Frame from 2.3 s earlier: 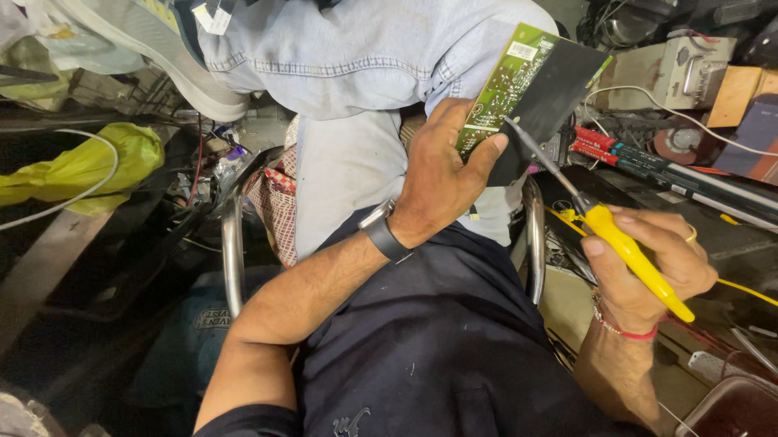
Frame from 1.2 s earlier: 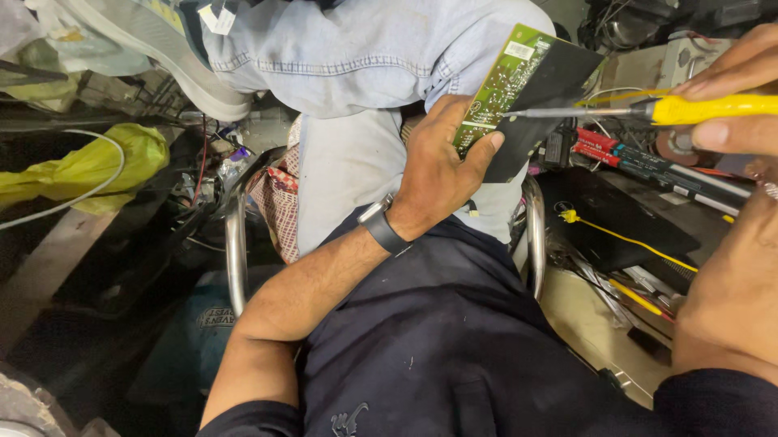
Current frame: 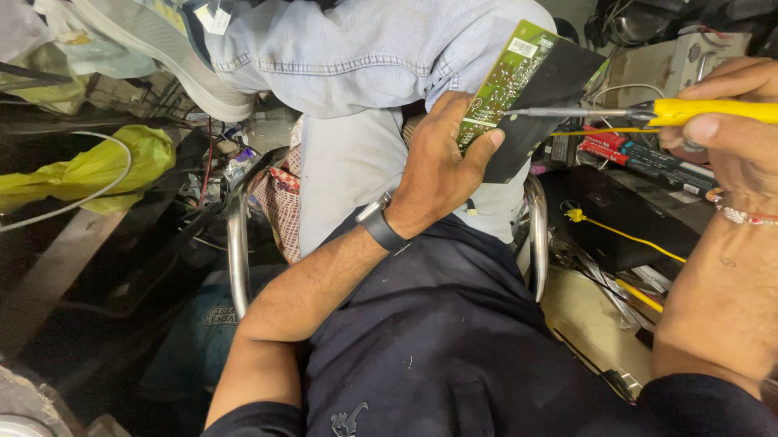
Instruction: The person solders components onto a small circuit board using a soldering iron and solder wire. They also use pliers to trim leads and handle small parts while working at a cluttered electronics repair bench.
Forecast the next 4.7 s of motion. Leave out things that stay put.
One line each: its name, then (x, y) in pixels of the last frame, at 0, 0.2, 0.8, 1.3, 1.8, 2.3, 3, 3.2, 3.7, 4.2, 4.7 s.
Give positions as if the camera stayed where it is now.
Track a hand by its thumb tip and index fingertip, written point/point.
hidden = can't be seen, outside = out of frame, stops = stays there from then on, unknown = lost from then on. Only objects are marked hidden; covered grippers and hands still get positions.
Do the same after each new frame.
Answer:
green and black circuit board: (530, 101) (529, 103) (525, 104) (517, 109) (525, 139) (617, 132) (616, 159) (546, 167) (535, 169) stops
yellow-handled soldering iron: (666, 112) (663, 115) (638, 155) (622, 174) (746, 187) outside outside outside hidden outside (718, 153)
left hand: (498, 136)/(490, 106) (497, 136)/(488, 110) (495, 136)/(484, 116) (488, 141)/(477, 118) (502, 168)/(497, 138) (552, 185)/(541, 147) (645, 275)/(649, 241) (544, 224)/(552, 205) (418, 178)/(420, 162) (454, 85)/(452, 72) outside
right hand: (700, 121)/(694, 109) (697, 127)/(689, 112) (661, 167)/(656, 151) (651, 188)/(642, 174) outside/(744, 187) outside outside outside unknown

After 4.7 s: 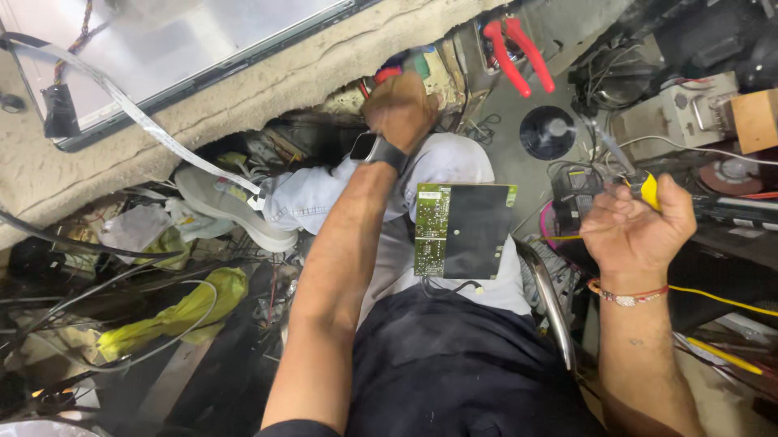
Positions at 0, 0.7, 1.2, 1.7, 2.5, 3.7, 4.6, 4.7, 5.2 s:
yellow-handled soldering iron: (648, 189) (661, 162) (670, 183) (652, 167) (478, 227) (402, 276) (414, 266) (435, 172) (432, 192)
flat metal file: hidden hidden hidden (348, 178) (248, 228) (228, 241) (225, 251) (219, 243) (236, 246)
left hand: (438, 96)/(416, 90) (376, 97)/(373, 94) (388, 99)/(385, 91) (354, 200)/(359, 202) (256, 272)/(272, 252) (239, 271)/(235, 239) (239, 280)/(229, 244) (242, 279)/(236, 244) (256, 280)/(243, 244)
right hand: (672, 181)/(633, 190) (680, 163)/(635, 172) (687, 154)/(649, 173) (673, 142)/(623, 156) (469, 239)/(485, 210) (406, 254)/(402, 245) (423, 233)/(422, 230) (437, 214)/(437, 210) (428, 217)/(426, 198)

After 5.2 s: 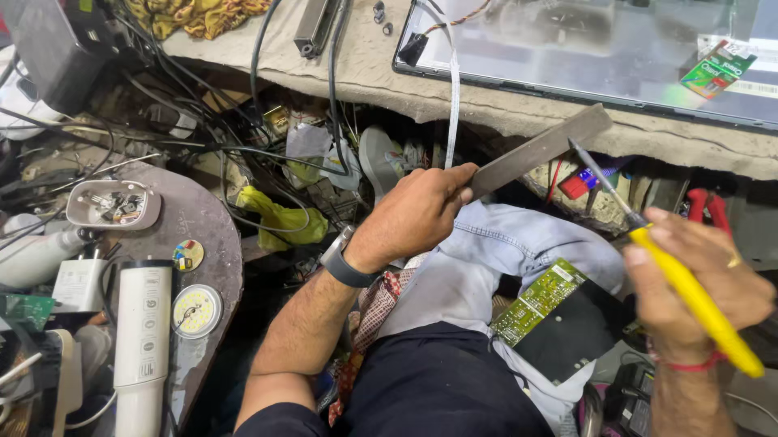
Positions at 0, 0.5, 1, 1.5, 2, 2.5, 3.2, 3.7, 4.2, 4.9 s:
yellow-handled soldering iron: (643, 237) (755, 268) outside outside outside outside outside outside outside outside
flat metal file: (532, 153) (576, 139) (525, 123) (306, 10) outside stops
small green solder wire box: (717, 68) (717, 68) (717, 68) (717, 68) (717, 68) (717, 68) (749, 101) hidden hidden hidden
left hand: (468, 194)/(476, 169) (491, 184)/(498, 163) (446, 174)/(459, 168) (282, 47)/(278, 49) outside outside (748, 128)/outside (767, 98)/(767, 91) (759, 100)/(762, 91) (753, 102)/(753, 93)
right hand: (617, 252)/(635, 237) outside/(771, 262) outside (766, 307)/(731, 298) outside outside outside outside outside outside

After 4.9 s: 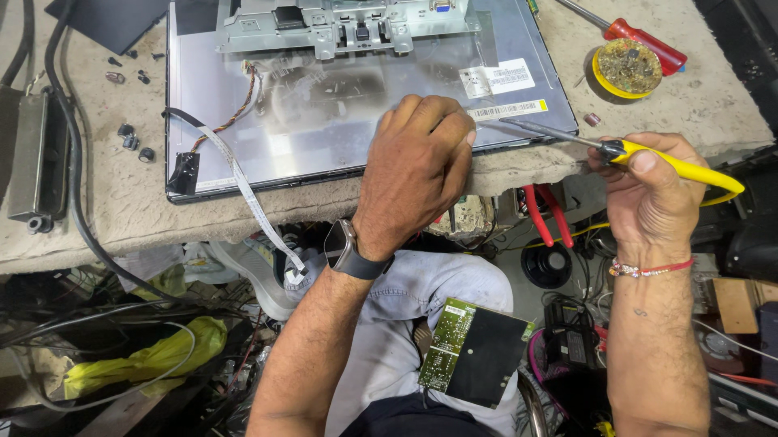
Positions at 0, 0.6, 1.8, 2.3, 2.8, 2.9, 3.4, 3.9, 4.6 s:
yellow-handled soldering iron: (626, 152) (623, 152) hidden (636, 339) (581, 349) (565, 354) (540, 359) (534, 357) (533, 356)
right hand: (642, 156)/(635, 147) (637, 162)/(633, 147) (651, 275)/(640, 269) (650, 363)/(640, 349) (582, 363)/(594, 349) (563, 365)/(578, 353) (536, 365)/(547, 355) (531, 361)/(543, 352) (530, 362)/(539, 349)

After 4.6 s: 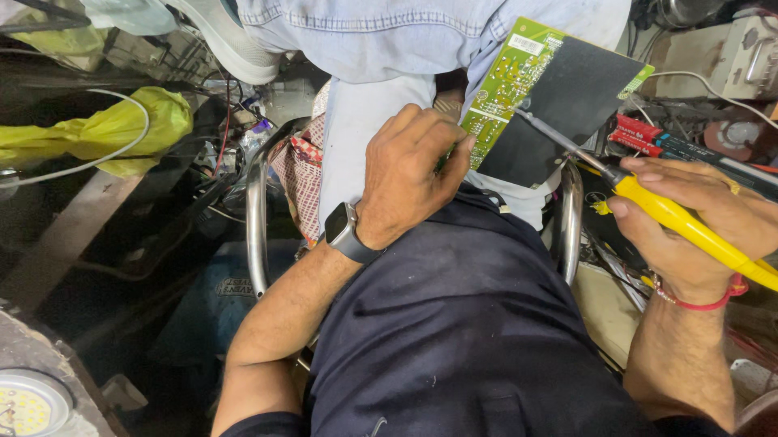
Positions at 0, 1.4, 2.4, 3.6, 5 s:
green and black circuit board: (547, 103) (547, 103) (547, 103) (547, 103) (544, 83)
yellow-handled soldering iron: (628, 187) (660, 184) (630, 179) (743, 181) (749, 181)
small green solder wire box: (444, 159) (436, 156) (439, 155) (395, 133) hidden
left hand: (470, 143)/(460, 141) (465, 139)/(455, 137) (465, 142)/(456, 139) (439, 113)/(445, 113) (519, 131)/(504, 83)
right hand: (618, 194)/(646, 177) (644, 195)/(680, 177) (621, 188)/(648, 172) (728, 202)/(752, 181) (754, 208)/(765, 188)

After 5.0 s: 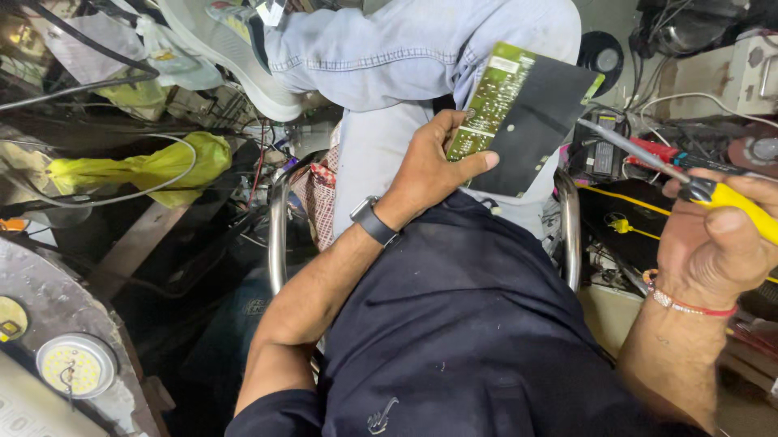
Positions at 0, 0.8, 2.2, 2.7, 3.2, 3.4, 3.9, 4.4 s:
green and black circuit board: (520, 120) (540, 148) (477, 145) stops
yellow-handled soldering iron: (717, 195) hidden (569, 211) stops
left hand: (502, 160)/(487, 121) (492, 201)/(505, 145) (457, 171)/(457, 151) stops
right hand: (724, 220)/(733, 202) (772, 250)/(776, 234) (560, 221)/(583, 198) stops

